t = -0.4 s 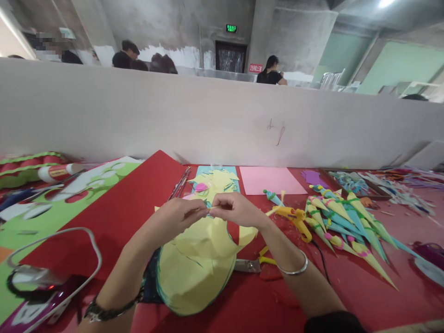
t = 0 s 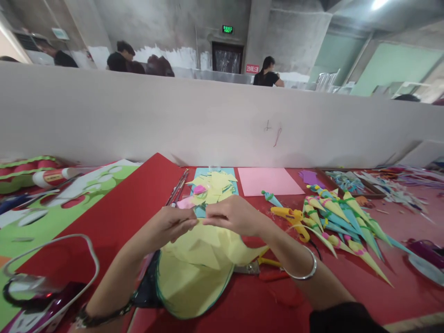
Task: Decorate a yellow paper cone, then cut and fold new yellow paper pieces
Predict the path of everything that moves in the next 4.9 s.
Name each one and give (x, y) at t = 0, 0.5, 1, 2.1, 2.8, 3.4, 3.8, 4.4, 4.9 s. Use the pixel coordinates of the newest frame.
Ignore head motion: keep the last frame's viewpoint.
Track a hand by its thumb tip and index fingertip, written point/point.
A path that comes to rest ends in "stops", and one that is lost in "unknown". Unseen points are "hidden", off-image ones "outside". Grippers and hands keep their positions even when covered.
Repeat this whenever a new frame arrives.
curved yellow paper offcut: (212, 242) (227, 255) (230, 192) (191, 259) (201, 232) (206, 244) (190, 235) (210, 228) (214, 190)
left hand: (199, 221)/(186, 233) (190, 213)/(179, 231) (185, 267)/(186, 280) (183, 248)/(187, 241) (196, 254)/(213, 231) (214, 226)/(211, 235) unknown
right hand: (202, 222)/(215, 227) (211, 233)/(226, 241) (246, 194)/(245, 180) (236, 240)/(237, 241) (221, 251)/(215, 229) (213, 233)/(216, 239) (237, 213)/(241, 227) (220, 196)/(224, 206) (233, 188)/(231, 195)

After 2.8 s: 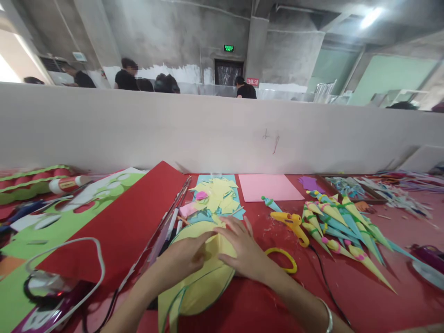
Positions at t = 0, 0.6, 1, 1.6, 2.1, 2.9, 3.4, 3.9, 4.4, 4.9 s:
curved yellow paper offcut: (203, 235) (207, 247) (192, 235) (211, 231) (215, 195) (217, 216) (215, 217) (215, 220) (215, 223) (200, 231)
left hand: (197, 256)/(214, 234) (215, 229)/(212, 238) unknown
right hand: (221, 254)/(215, 232) (213, 236)/(217, 242) (234, 214)/(238, 227) (221, 200)/(224, 210) (231, 192)/(230, 199) (222, 199)/(214, 201) (229, 202)/(236, 209) (225, 210)/(234, 216) (220, 212)/(227, 221) (215, 229)/(217, 242)

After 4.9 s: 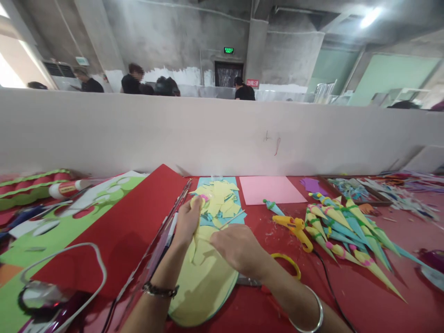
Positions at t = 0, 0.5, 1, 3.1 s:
yellow paper circle with green outline: (205, 282) (205, 282) (205, 282) (203, 272)
curved yellow paper offcut: (201, 237) (210, 222) (213, 213) (220, 199)
left hand: (202, 196)/(205, 202) (209, 194)/(211, 193) unknown
right hand: (217, 236)/(219, 249) (214, 213)/(214, 217) (217, 201)/(219, 203) (286, 279)/(272, 265)

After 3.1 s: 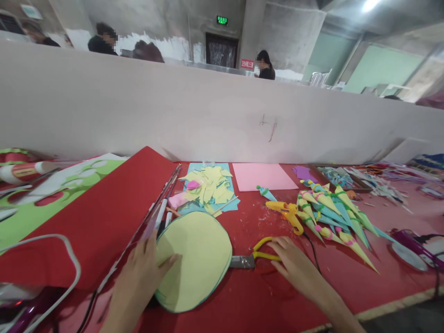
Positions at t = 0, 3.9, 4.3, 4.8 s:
yellow paper circle with green outline: (194, 261) hidden (213, 253) (211, 262)
scissors with yellow and red handles: (253, 262) (245, 180) stops
small blue paper cone with green tip: (266, 193) (289, 172) (326, 187) (329, 189)
right hand: (277, 262)/(263, 249) (289, 176)/(293, 178) (325, 192)/(327, 192) (339, 189)/(341, 190)

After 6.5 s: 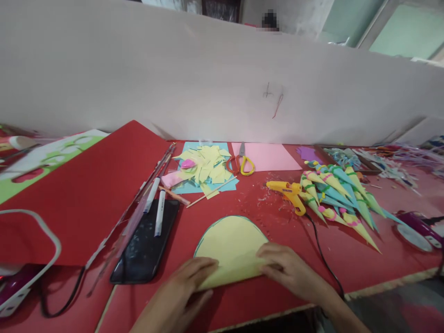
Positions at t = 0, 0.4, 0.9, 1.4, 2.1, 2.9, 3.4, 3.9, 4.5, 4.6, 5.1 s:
yellow paper circle with green outline: (232, 252) (232, 242) (228, 236) (229, 235) (230, 237) (234, 235) (233, 237) (234, 237) (229, 234) (228, 233) (234, 261)
left hand: (208, 291)/(220, 268) (203, 250)/(208, 230) (244, 277)/(245, 241) (247, 287)/(249, 244) (236, 308)/(241, 254) (196, 314)/(205, 270) (186, 311)/(200, 272) (178, 295)/(197, 271) (197, 258)/(212, 248) (202, 259)/(214, 248) (205, 249)/(214, 258)
right hand: (258, 267)/(258, 275) (252, 234)/(259, 242) (254, 228)/(256, 232) (254, 225)/(258, 229) (256, 222)/(257, 226) (221, 272)/(213, 260) (240, 274)/(235, 258) (283, 265)/(275, 251) (247, 245)/(244, 247) (249, 241)/(247, 247) (233, 244)/(233, 254)

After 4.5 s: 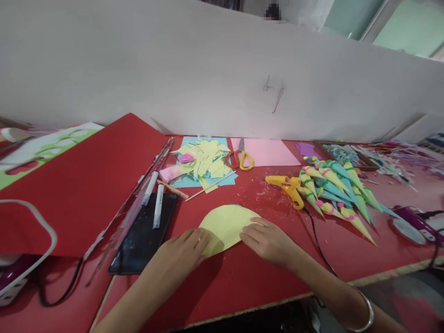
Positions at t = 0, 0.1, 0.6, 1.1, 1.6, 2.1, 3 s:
yellow paper circle with green outline: (228, 227) (227, 226) (231, 250) (214, 253) (222, 262) (233, 259) (217, 272)
left hand: (195, 250)/(210, 241) (201, 250)/(212, 241) (202, 240)/(212, 249) (182, 242)/(178, 261) (225, 232)/(219, 243) (178, 228)/(171, 246) (205, 251)/(194, 273)
right hand: (245, 237)/(242, 239) (247, 234)/(245, 239) (231, 235)/(230, 245) (272, 210)/(266, 212) (230, 235)/(241, 244) (250, 236)/(262, 250) (235, 239)/(237, 247)

